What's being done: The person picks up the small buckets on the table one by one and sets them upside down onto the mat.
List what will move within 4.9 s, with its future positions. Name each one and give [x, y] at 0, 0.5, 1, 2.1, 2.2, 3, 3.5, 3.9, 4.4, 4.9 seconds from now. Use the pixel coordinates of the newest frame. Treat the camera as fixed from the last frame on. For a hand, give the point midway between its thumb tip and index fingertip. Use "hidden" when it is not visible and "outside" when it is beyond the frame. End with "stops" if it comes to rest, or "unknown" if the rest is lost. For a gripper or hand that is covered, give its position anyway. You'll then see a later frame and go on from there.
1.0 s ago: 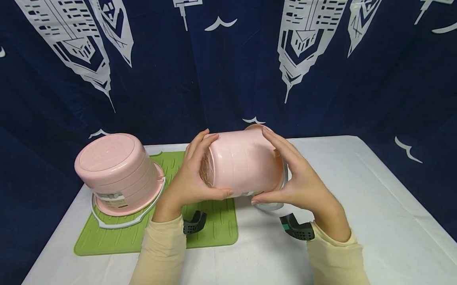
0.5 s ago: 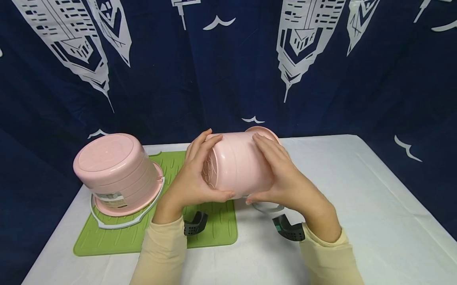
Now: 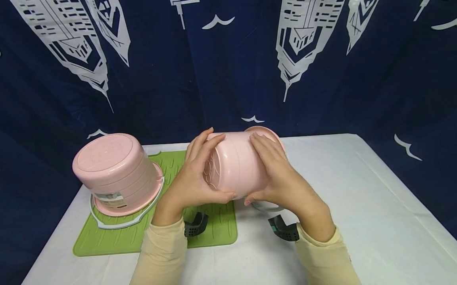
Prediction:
small pink bucket: [244, 165] [243, 165] [243, 165] [239, 156] [238, 155] [229, 151] [223, 149] [229, 154] [226, 155] [216, 156]
left hand: [235, 166] [236, 166] [235, 167] [214, 157] [213, 156] [207, 150] [210, 154] [216, 159] [213, 157] [208, 145]
right hand: [253, 172] [251, 172] [249, 171] [257, 161] [258, 161] [256, 160] [263, 158] [262, 157] [259, 155] [257, 150]

